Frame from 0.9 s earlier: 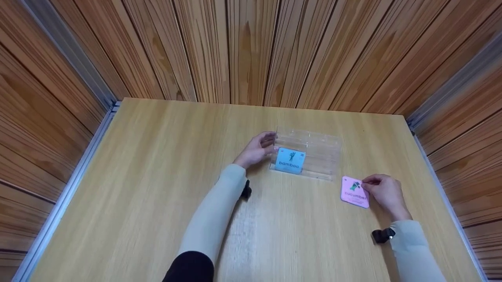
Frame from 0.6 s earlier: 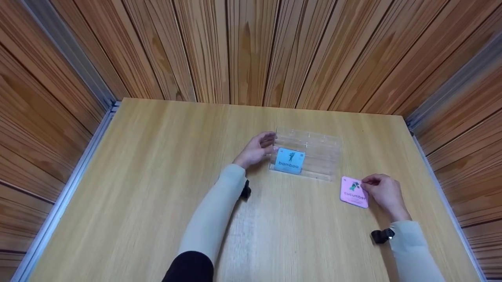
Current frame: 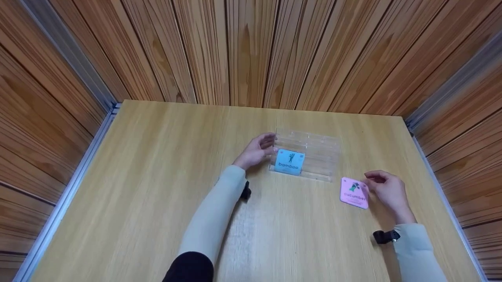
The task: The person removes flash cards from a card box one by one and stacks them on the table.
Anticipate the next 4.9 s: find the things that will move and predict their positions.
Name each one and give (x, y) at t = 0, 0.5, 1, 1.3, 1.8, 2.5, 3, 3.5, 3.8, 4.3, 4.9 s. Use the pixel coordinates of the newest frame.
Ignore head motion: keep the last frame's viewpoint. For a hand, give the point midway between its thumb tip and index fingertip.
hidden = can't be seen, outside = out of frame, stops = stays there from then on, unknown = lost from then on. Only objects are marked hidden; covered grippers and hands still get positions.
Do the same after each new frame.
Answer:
blue bamboo flash card: (289, 161) (289, 161) (289, 161) (289, 161) (289, 161) (288, 163) (289, 163) (302, 155) (315, 159) (344, 172) (359, 183)
right hand: (370, 178) (361, 170) (337, 167) (322, 164) (310, 158) (304, 160) (306, 158) (319, 153) (333, 154) (362, 166) (377, 175)

